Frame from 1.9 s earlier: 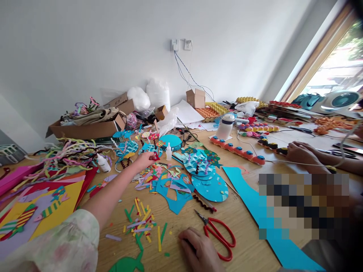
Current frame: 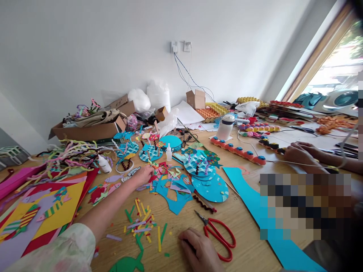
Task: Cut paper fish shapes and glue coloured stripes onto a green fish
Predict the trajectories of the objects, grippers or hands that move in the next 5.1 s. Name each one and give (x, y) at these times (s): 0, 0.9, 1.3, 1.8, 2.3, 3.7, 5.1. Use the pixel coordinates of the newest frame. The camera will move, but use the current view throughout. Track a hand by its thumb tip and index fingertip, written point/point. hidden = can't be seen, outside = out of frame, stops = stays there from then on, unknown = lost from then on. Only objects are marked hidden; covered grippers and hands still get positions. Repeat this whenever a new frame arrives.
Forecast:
red paper scrap: hidden (150, 167) (150, 165) (171, 184) (159, 232) (123, 270) (169, 262)
left hand: (155, 176)/(155, 172) (154, 169)/(153, 166) (154, 166)/(154, 165) (168, 181)/(173, 185) (153, 219)/(162, 219) outside (164, 257)/(168, 258)
right hand: (183, 239)/(178, 245) (183, 240)/(177, 245) (183, 239)/(177, 245) (191, 215)/(184, 212) (158, 222)/(162, 231) (132, 260)/(129, 270) (171, 262)/(172, 271)

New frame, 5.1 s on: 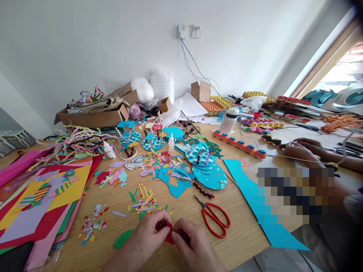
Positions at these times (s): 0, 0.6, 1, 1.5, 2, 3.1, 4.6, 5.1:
red-handled scissors: (212, 215) (212, 215) (212, 215) (209, 215) (218, 224) (188, 244) stops
red paper scrap: (170, 235) (175, 231) (173, 227) (181, 250) (176, 230) (174, 203) (177, 207) (180, 211)
left hand: (165, 230)/(169, 231) (178, 236)/(173, 237) (176, 231)/(171, 234) (178, 256)/(176, 254) (179, 238)/(174, 239) (178, 208)/(177, 212) (182, 213)/(181, 217) (185, 217)/(183, 220)
right hand: (172, 235)/(172, 242) (179, 234)/(182, 244) (188, 229)/(188, 239) (224, 223)/(215, 219) (215, 226)/(212, 225) (181, 239)/(189, 251) (184, 234)/(188, 252) (184, 234)/(185, 251)

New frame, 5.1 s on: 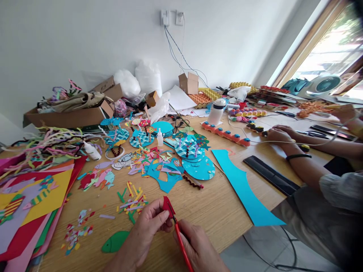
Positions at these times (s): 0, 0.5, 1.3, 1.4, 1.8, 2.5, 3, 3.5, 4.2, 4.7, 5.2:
red-handled scissors: (179, 236) (181, 237) (182, 236) (182, 236) (182, 235) (180, 212) (172, 238) stops
red paper scrap: (168, 206) (170, 209) (171, 210) (171, 210) (171, 211) (164, 209) (151, 199) (154, 201) (156, 203) (157, 205) (160, 208)
left hand: (172, 212)/(172, 215) (174, 215)/(174, 219) (177, 216)/(176, 221) (177, 217)/(177, 222) (177, 217)/(177, 222) (172, 215)/(167, 222) (157, 203)/(157, 207) (160, 206)/(159, 210) (163, 209)/(163, 213) (161, 206)/(161, 214) (164, 209)/(163, 217)
right hand: (173, 228)/(175, 244) (173, 227)/(173, 241) (175, 226)/(173, 240) (175, 226)/(174, 241) (175, 226)/(178, 244) (164, 217)/(172, 213) (166, 234)/(176, 247) (165, 229)/(173, 242) (166, 231)/(175, 246) stops

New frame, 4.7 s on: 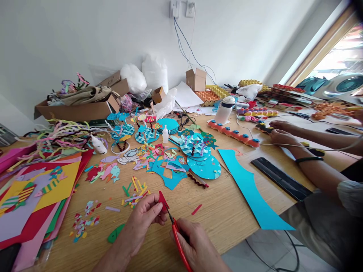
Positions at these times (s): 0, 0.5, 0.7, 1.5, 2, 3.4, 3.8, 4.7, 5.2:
red-handled scissors: (177, 236) (178, 236) (178, 237) (180, 237) (181, 236) (190, 219) (184, 210) (176, 234) (177, 238)
red paper scrap: (163, 201) (166, 204) (165, 204) (169, 206) (171, 209) (171, 208) (170, 207) (156, 195) (163, 199)
left hand: (167, 203)/(166, 210) (170, 206)/(168, 213) (170, 207)/(168, 214) (173, 209)/(171, 217) (176, 213)/(175, 220) (176, 210)/(171, 218) (173, 211)/(171, 219) (162, 203)/(160, 208) (168, 207)/(167, 212)
right hand: (171, 228)/(180, 243) (172, 228)/(179, 242) (173, 227)/(179, 243) (173, 227)/(177, 244) (175, 226)/(174, 242) (176, 223)/(181, 222) (170, 213)/(176, 212) (170, 232)/(180, 244) (172, 230)/(180, 243)

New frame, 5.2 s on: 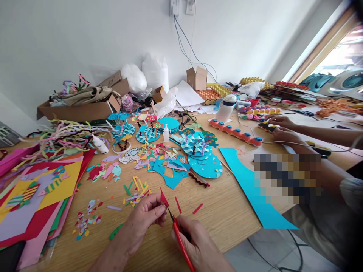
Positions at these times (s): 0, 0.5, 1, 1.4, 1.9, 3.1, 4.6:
red-handled scissors: (178, 236) (179, 237) (180, 237) (180, 237) (181, 236) (183, 235) (179, 199)
left hand: (169, 206)/(168, 210) (170, 207)/(171, 210) (171, 208)/(170, 213) (173, 213)/(172, 216) (172, 208)/(170, 215) (164, 197)/(159, 205) (169, 214)/(166, 210)
right hand: (173, 229)/(182, 241) (174, 228)/(182, 242) (174, 227)/(181, 243) (175, 228)/(179, 243) (175, 227)/(182, 244) (178, 224)/(185, 241) (166, 204)/(172, 200)

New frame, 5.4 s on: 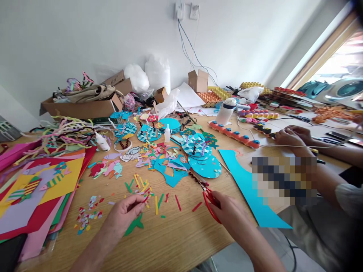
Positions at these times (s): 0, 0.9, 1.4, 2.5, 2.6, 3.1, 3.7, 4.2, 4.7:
red-handled scissors: (209, 199) (219, 203) stops
red paper strip: (145, 196) (127, 208) (141, 220) (125, 228) (125, 230) (125, 230) (118, 233) (104, 247) (105, 250)
dark twisted pipe cleaner: (197, 180) (190, 189) stops
left hand: (149, 205)/(147, 207) (120, 209)/(124, 212) (133, 219)/(139, 224) (122, 220)/(125, 227) (122, 219)/(125, 226) (124, 219)/(126, 226) (113, 227)/(115, 231) (107, 234)/(109, 235) (104, 238)/(109, 237)
right hand: (208, 201)/(209, 205) (222, 204)/(225, 208) (159, 228)/(152, 218) (129, 237)/(126, 246) (128, 242)/(125, 250) (135, 235)/(131, 241) (168, 216)/(165, 223) (179, 185)/(177, 189) (166, 196)/(164, 201)

